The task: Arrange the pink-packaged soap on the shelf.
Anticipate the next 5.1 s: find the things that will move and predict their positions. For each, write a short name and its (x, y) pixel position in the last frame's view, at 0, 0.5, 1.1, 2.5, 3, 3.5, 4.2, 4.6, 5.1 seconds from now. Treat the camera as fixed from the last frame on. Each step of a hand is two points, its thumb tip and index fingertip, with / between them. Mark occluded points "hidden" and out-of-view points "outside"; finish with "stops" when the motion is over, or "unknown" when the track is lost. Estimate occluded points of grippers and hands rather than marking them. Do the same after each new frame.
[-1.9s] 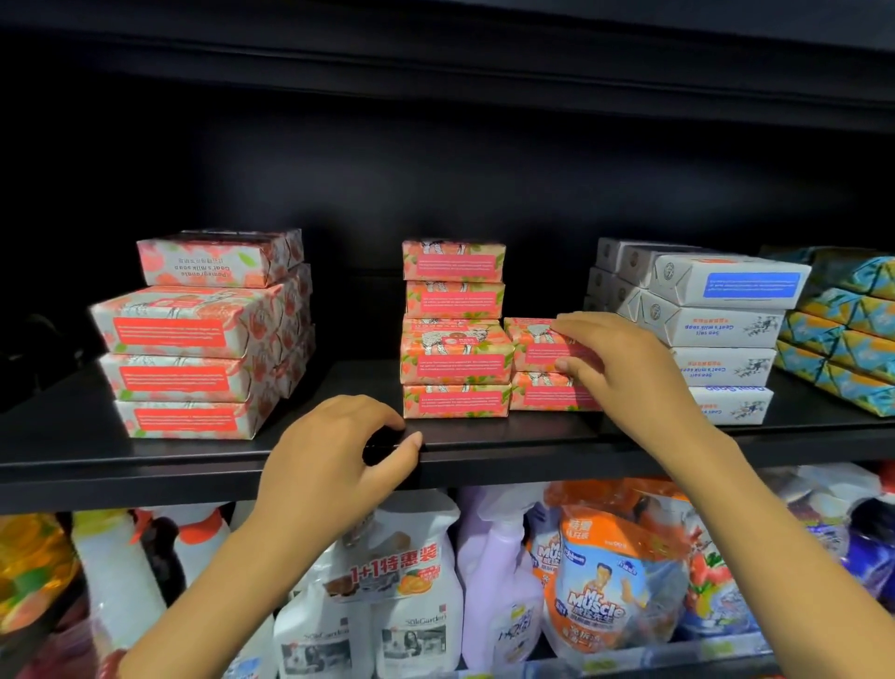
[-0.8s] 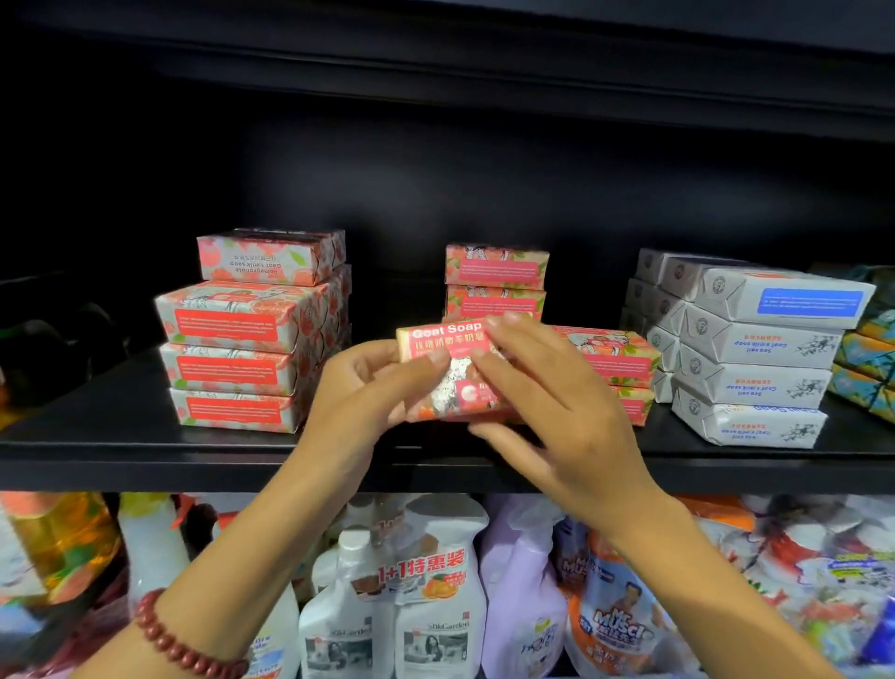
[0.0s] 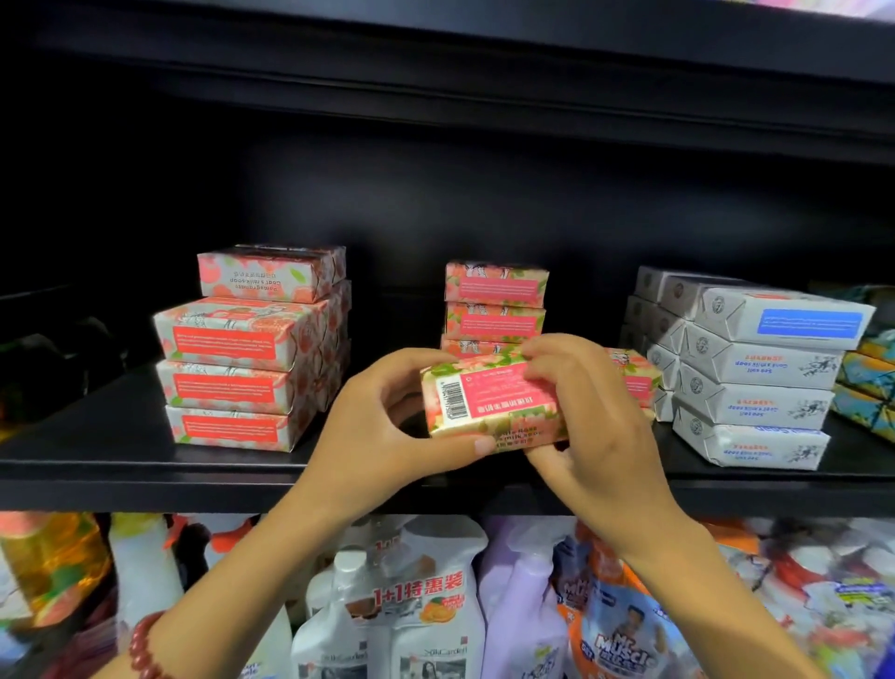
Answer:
pink floral goat soap bar: (492, 402) (495, 398) (500, 414) (599, 338) (608, 339) stops
pink floral goat soap bar: (493, 419) (493, 419) (493, 419) (493, 419) (486, 413) (484, 433) (483, 392) (509, 401) (499, 433)
left hand: (493, 449)/(469, 364) (481, 432)/(466, 350) (490, 486)/(469, 391) (453, 459)/(438, 452) (450, 462)/(437, 452) (453, 465)/(436, 452) (482, 417)/(466, 362) (495, 442)/(476, 367) (499, 487)/(480, 379)
right hand: (529, 419)/(521, 364) (505, 429)/(521, 351) (540, 423)/(545, 379) (601, 348)/(595, 313) (488, 433)/(482, 394) (465, 448)/(479, 381) (497, 419)/(531, 301) (555, 415)/(544, 364) (497, 490)/(518, 340)

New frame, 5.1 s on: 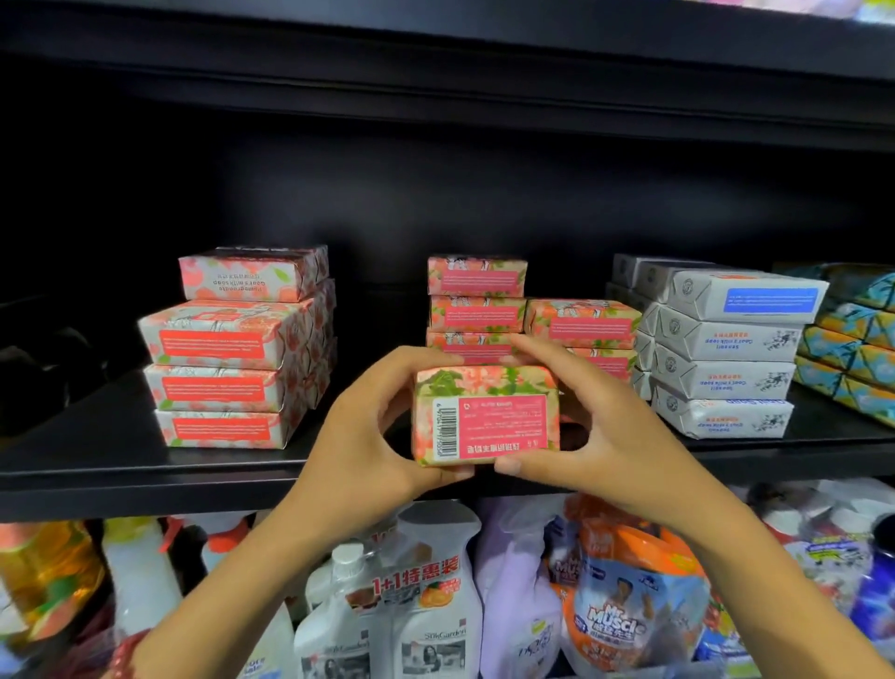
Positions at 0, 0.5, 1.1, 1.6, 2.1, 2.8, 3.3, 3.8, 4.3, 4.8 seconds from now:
pink floral goat soap bar: (485, 414) (510, 405) (527, 395) (589, 278) (582, 284) stops
pink floral goat soap bar: (477, 276) (477, 276) (477, 276) (477, 276) (477, 276) (467, 275) (450, 299) (457, 375) (489, 385) (483, 413)
left hand: (488, 467)/(465, 366) (490, 457)/(474, 374) (496, 449)/(478, 349) (467, 447)/(457, 426) (467, 447)/(457, 431) (448, 447)/(440, 428) (417, 385)/(427, 381) (444, 386)/(436, 368) (471, 440)/(461, 334) (481, 435)/(462, 357)
right hand: (486, 470)/(500, 327) (545, 415)/(537, 373) (527, 417)/(536, 341) (574, 305)/(606, 253) (585, 295)/(584, 251) (463, 297)/(461, 254) (472, 309)/(466, 279) (479, 391)/(516, 296) (542, 387)/(529, 348) (494, 441)/(503, 348)

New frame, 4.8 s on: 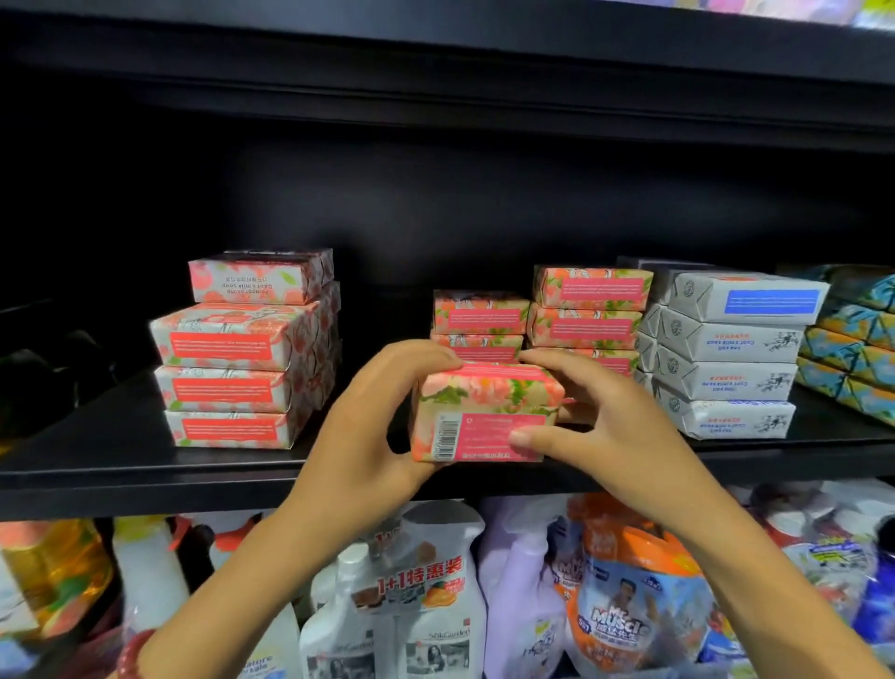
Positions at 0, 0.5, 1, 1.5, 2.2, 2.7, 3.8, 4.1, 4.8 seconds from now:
pink floral goat soap bar: (487, 413) (504, 417) (574, 412) (593, 427) (585, 408) stops
pink floral goat soap bar: (480, 312) (480, 312) (480, 312) (480, 312) (480, 312) (480, 312) (466, 367) (475, 365) (505, 403)
left hand: (484, 435)/(466, 358) (490, 475)/(469, 385) (460, 448)/(441, 392) (451, 443)/(449, 436) (447, 443)/(447, 445) (446, 442)/(445, 447) (443, 340)/(441, 385) (460, 383)/(449, 369) (504, 475)/(476, 372)
right hand: (498, 441)/(506, 349) (524, 441)/(539, 383) (564, 453)/(584, 370) (604, 450)/(599, 409) (604, 431)/(599, 391) (589, 424)/(593, 379) (480, 362)/(479, 346) (504, 391)/(524, 309) (536, 412)/(536, 354)

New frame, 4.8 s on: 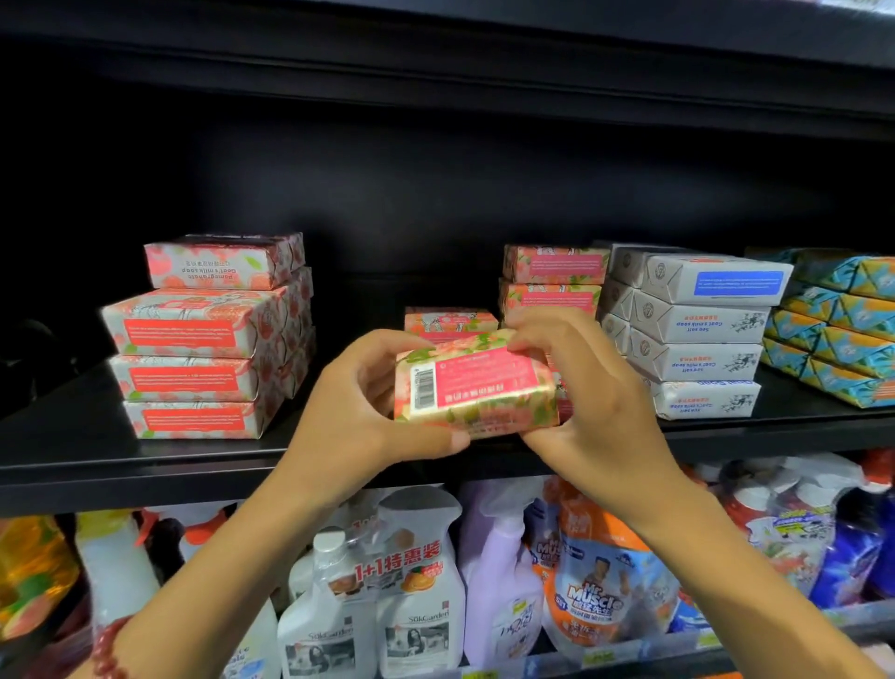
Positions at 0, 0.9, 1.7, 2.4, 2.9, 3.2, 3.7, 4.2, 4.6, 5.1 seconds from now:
pink floral goat soap bar: (475, 386) (481, 398) (563, 344) (554, 351) (543, 353) stops
pink floral goat soap bar: (450, 323) (450, 323) (450, 323) (450, 323) (436, 329) (434, 333) (410, 343) (443, 348) (456, 361) (462, 378)
left hand: (474, 458)/(447, 356) (474, 455)/(452, 369) (437, 432)/(431, 422) (438, 429)/(433, 429) (412, 426)/(401, 427) (412, 428)/(403, 429) (376, 314)/(398, 373) (424, 358)/(413, 341) (436, 375)/(428, 328) (458, 421)/(434, 327)
right hand: (508, 395)/(508, 337) (531, 406)/(521, 370) (556, 378)/(573, 299) (565, 369)/(566, 337) (421, 346)/(413, 304) (451, 347)/(426, 306) (433, 339)/(423, 321) (461, 365)/(493, 268) (503, 378)/(494, 328) (473, 395)/(490, 291)

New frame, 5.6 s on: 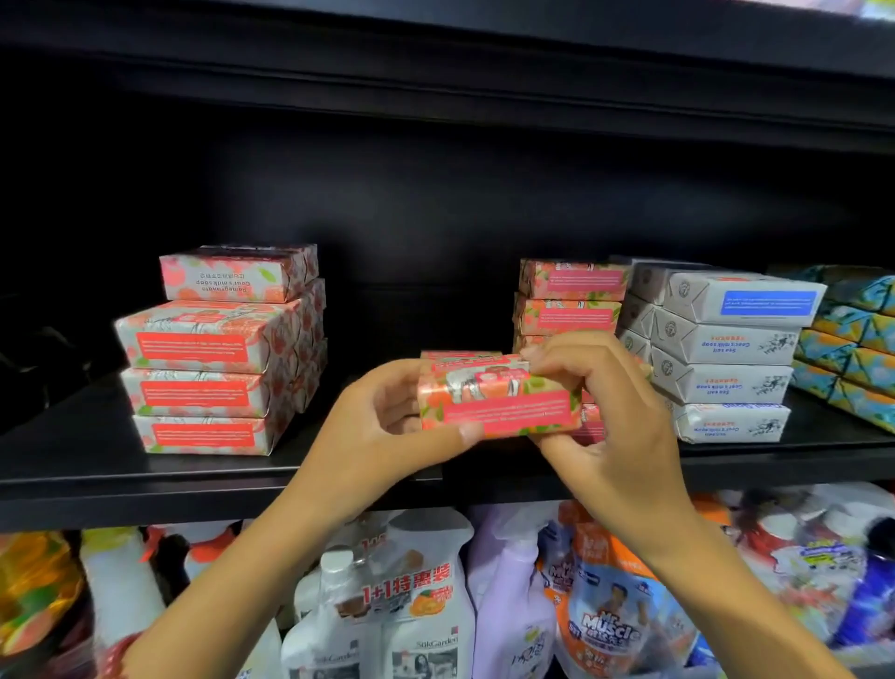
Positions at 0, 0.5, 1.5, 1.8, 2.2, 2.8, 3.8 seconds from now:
pink floral goat soap bar: (499, 396) (513, 405) (592, 333) stops
pink floral goat soap bar: (460, 358) (460, 358) (460, 358) (455, 376) (425, 402) (423, 414) (448, 422)
left hand: (480, 440)/(472, 371) (499, 460)/(474, 348) (446, 459)/(440, 445) (403, 458)/(397, 444) (397, 458)/(394, 447) (433, 411)/(411, 401) (455, 480)/(432, 379)
right hand: (529, 410)/(529, 365) (504, 449)/(511, 349) (513, 362)/(505, 335) (443, 394)/(441, 378) (418, 408)/(428, 361) (410, 452)/(429, 358) (459, 486)/(464, 379)

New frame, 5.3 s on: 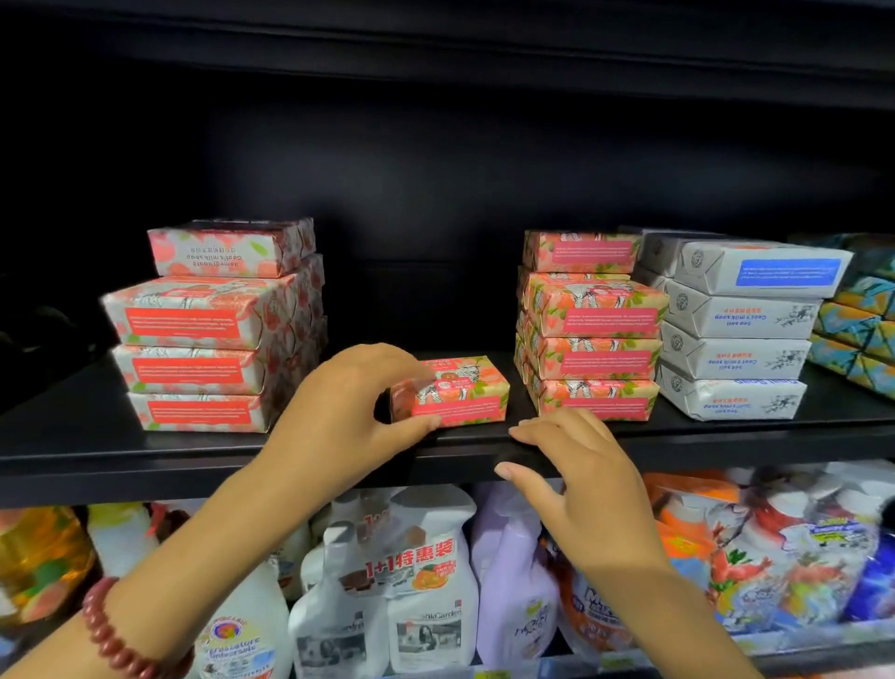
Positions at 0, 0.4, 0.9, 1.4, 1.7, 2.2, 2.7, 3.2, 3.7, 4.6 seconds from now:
pink floral goat soap bar: (594, 357) (594, 357) (594, 357) (594, 357) (594, 357) (594, 357) (603, 349) (546, 343) (456, 326) (441, 326)
pink floral goat soap bar: (597, 307) (597, 307) (597, 307) (595, 306) (593, 305) (617, 332) (718, 414) (661, 397) (591, 381) (505, 281)
pink floral goat soap bar: (450, 392) (453, 369) (444, 356) stops
left hand: (443, 420)/(435, 369) (433, 381)/(437, 350) (426, 366)/(426, 340) (468, 425)/(456, 416) (468, 427)/(456, 423) (497, 425)/(480, 366) (609, 376)/(582, 308) (561, 372)/(526, 310) (469, 345)/(429, 294) (433, 374)/(409, 323)
right hand: (503, 461)/(510, 434) (505, 455)/(511, 435) (503, 459)/(509, 439) (560, 326)/(577, 270) (553, 345)/(568, 274) (572, 370)/(596, 268) (692, 468)/(704, 363) (629, 453)/(638, 335) (566, 444)/(569, 321) (469, 323)/(493, 248)

